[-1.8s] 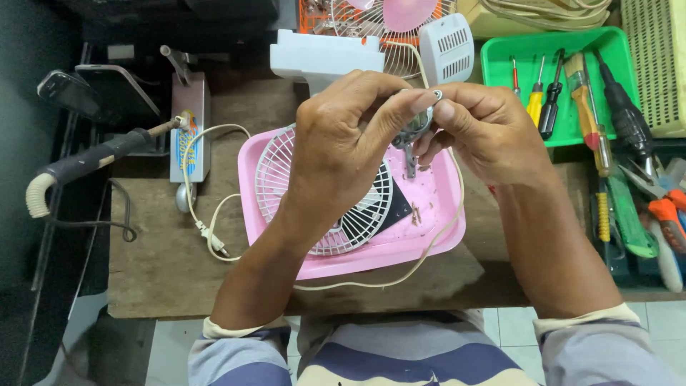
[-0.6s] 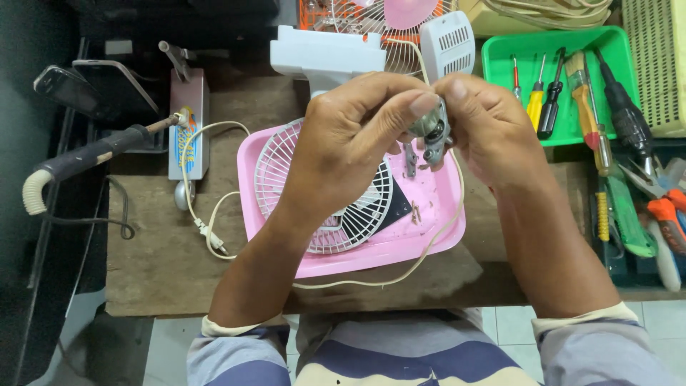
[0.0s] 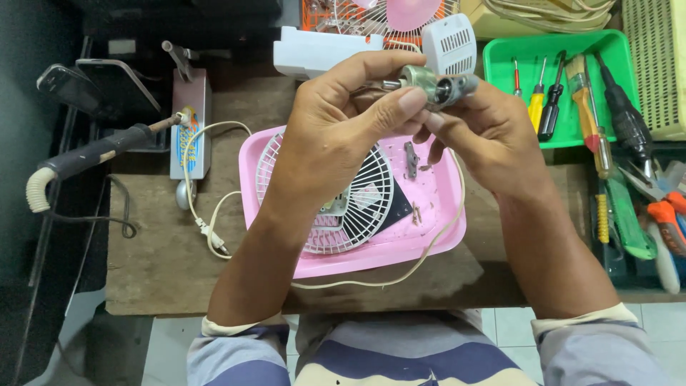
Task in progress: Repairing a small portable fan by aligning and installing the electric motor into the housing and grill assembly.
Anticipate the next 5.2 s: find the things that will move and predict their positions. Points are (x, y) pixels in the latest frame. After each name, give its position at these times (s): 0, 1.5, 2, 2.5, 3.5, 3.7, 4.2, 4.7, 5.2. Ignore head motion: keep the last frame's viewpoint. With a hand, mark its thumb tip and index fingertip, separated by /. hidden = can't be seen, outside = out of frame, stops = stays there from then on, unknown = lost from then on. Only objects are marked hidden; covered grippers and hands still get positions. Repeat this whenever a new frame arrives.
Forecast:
gray metal bearing bracket: (454, 90) (453, 93) (449, 97) (458, 101) (452, 113) (454, 113) (456, 110) (454, 99) (457, 98)
right hand: (430, 118)/(422, 104) (492, 136)/(435, 108) (483, 146)/(454, 95) (466, 139)/(446, 133) (480, 133)/(454, 76) (479, 132)/(452, 77) (456, 130)/(454, 80) (481, 109)/(488, 49) (460, 121)/(456, 79)

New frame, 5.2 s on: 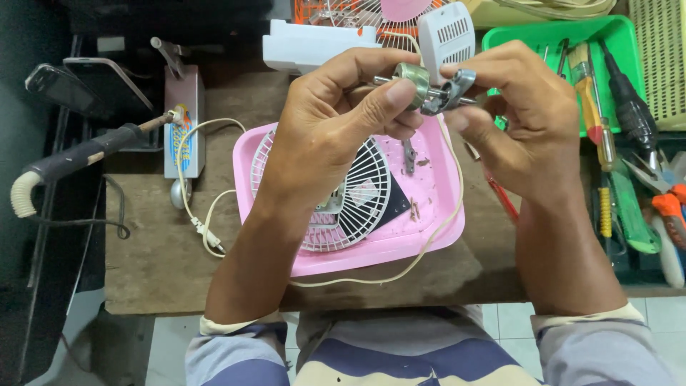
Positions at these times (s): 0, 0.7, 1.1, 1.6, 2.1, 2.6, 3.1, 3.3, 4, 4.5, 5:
metal motor rotor with shaft: (412, 85) (421, 91) (429, 100) (425, 90) (423, 93) (423, 92) (420, 98) (418, 98) (407, 114) (401, 121) (405, 124)
gray metal bearing bracket: (451, 92) (456, 97) (459, 96) (446, 96) (428, 92) (423, 90) (418, 96) (416, 96) (424, 105) (426, 110) (431, 107)
left hand: (407, 89)/(417, 63) (400, 81)/(422, 51) (410, 85)/(438, 57) (425, 105)/(438, 68) (413, 89)/(437, 64) (416, 99)/(430, 69) (404, 96)/(424, 76) (403, 95)/(424, 74) (429, 129)/(432, 98) (432, 130)/(439, 108) (439, 134)/(444, 90)
right hand: (455, 117)/(450, 72) (445, 116)/(464, 88) (442, 117)/(463, 90) (440, 118)/(464, 71) (434, 114)/(446, 82) (429, 107)/(436, 78) (421, 114)/(433, 83) (421, 114)/(431, 80) (464, 98)/(465, 80) (461, 109)/(460, 100) (460, 110)/(460, 97)

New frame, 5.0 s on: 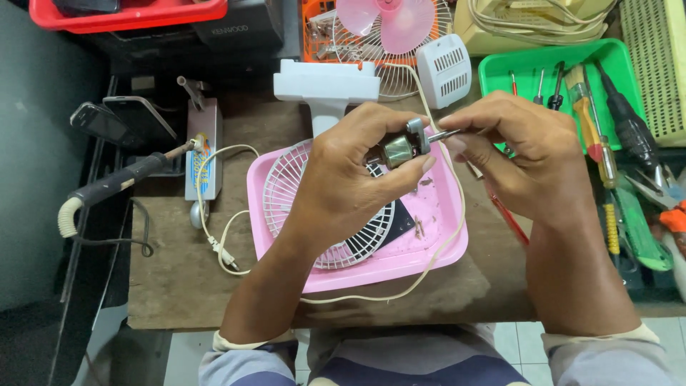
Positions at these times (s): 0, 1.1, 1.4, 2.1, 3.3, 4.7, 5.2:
metal motor rotor with shaft: (397, 150) (389, 159) (386, 156) (394, 160) (393, 161) (410, 135) (422, 137)
gray metal bearing bracket: (418, 136) (411, 145) (408, 144) (415, 147) (412, 148) (430, 122) (446, 127)
left hand: (426, 160)/(428, 122) (410, 167)/(428, 137) (407, 166)/(423, 134) (415, 171)/(427, 141) (413, 174)/(426, 141) (421, 161)/(409, 123) (420, 159)/(423, 116)
right hand: (448, 136)/(446, 125) (439, 151)/(438, 142) (435, 157)/(434, 141) (446, 144)/(450, 167) (430, 161)/(430, 152) (445, 135)/(434, 102) (447, 148)/(447, 118)

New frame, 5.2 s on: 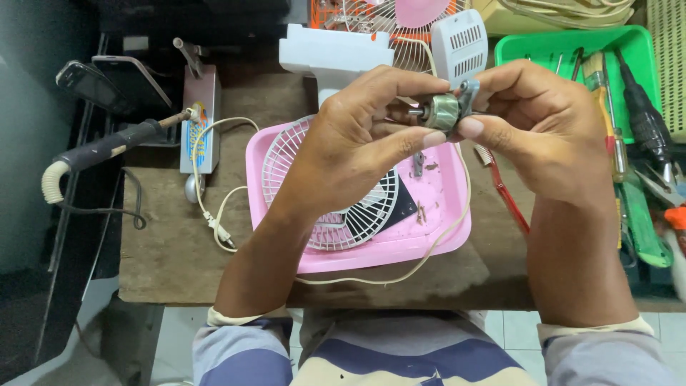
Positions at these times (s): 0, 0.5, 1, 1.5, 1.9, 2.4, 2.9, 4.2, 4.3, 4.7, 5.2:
metal motor rotor with shaft: (444, 112) (433, 106) (443, 118) (439, 115) (447, 128) (445, 119) (452, 123) (521, 79) (503, 91) (439, 134) (483, 128)
gray metal bearing bracket: (466, 104) (469, 105) (464, 111) (478, 114) (469, 120) (478, 117) (474, 114) (527, 100) (514, 107) (453, 134) (495, 130)
left hand: (440, 136)/(447, 89) (432, 131)/(435, 81) (442, 142)/(449, 96) (440, 139)/(446, 91) (447, 155)/(454, 106) (444, 144)/(451, 96) (448, 147)/(458, 100) (253, 218)/(249, 196) (271, 237)/(271, 246) (297, 230)/(274, 195) (303, 228)/(328, 173)
right hand: (466, 127)/(468, 95) (490, 119)/(485, 85) (469, 131)/(468, 101) (482, 129)/(484, 102) (464, 143)/(464, 112) (478, 133)/(487, 105) (470, 137)/(470, 107) (562, 68)/(512, 63) (537, 94)/(502, 69) (450, 140)/(436, 118) (489, 130)/(486, 119)

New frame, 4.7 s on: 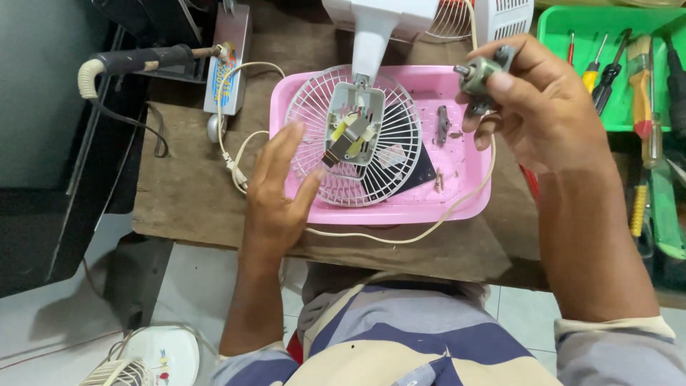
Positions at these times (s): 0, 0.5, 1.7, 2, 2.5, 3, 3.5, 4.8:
metal motor rotor with shaft: (479, 76) (520, 87) (492, 102) (487, 103) (485, 104) stops
gray metal bearing bracket: (494, 77) (533, 90) (505, 102) (500, 103) (498, 104) stops
motor stator with yellow coil: (346, 140) (347, 143) (369, 148) (370, 153) (375, 150) (362, 146) (358, 144) (351, 141)
left hand: (319, 169)/(302, 127) (323, 173)/(356, 115) (382, 178)/(380, 122) (385, 170)/(386, 126) (386, 180)/(390, 124) (370, 180)/(375, 122) (358, 180)/(370, 121) (345, 181)/(332, 137)
right hand: (491, 81)/(477, 61) (527, 88)/(524, 79) (500, 105)/(499, 93) (494, 107)/(492, 94) (492, 109)/(491, 96) stops

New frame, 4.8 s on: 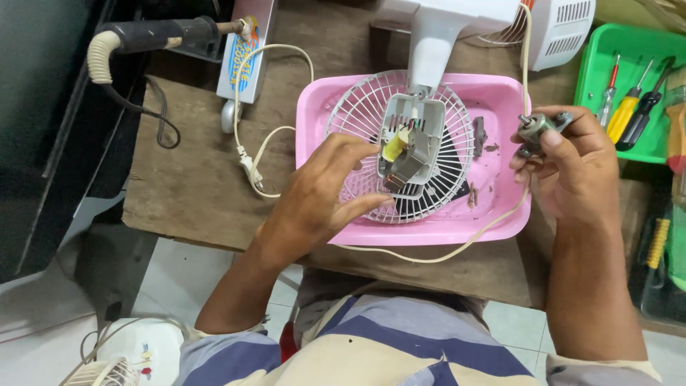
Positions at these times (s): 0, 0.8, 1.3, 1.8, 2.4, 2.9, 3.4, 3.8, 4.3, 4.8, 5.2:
metal motor rotor with shaft: (536, 130) (508, 147) (517, 144) (521, 143) (509, 150) (442, 162) (426, 165) (424, 164) (422, 162) (412, 161) (414, 159)
gray metal bearing bracket: (550, 130) (524, 151) (535, 147) (539, 147) (526, 150) (459, 162) (439, 164) (437, 162) (433, 161) (420, 162) (420, 160)
motor stator with yellow coil: (405, 159) (406, 161) (408, 157) (416, 153) (415, 154) (422, 147) stops
left hand: (390, 201)/(379, 149) (403, 198)/(398, 160) (404, 192)/(398, 163) (422, 185)/(407, 168) (419, 192)/(407, 167) (416, 176)/(412, 158) (411, 177)/(410, 147) (412, 175)/(410, 146) (412, 176)/(412, 145) (401, 164)/(413, 144) (412, 172)/(411, 133)
right hand: (544, 135)/(541, 115) (508, 163)/(511, 134) (519, 158)/(521, 130) (523, 156)/(526, 129) (510, 165)/(510, 136) (447, 177)/(445, 147) (435, 181)/(428, 152) (440, 181)/(433, 142) (433, 178)/(434, 146) (422, 177)/(426, 151) (427, 182)/(432, 149)

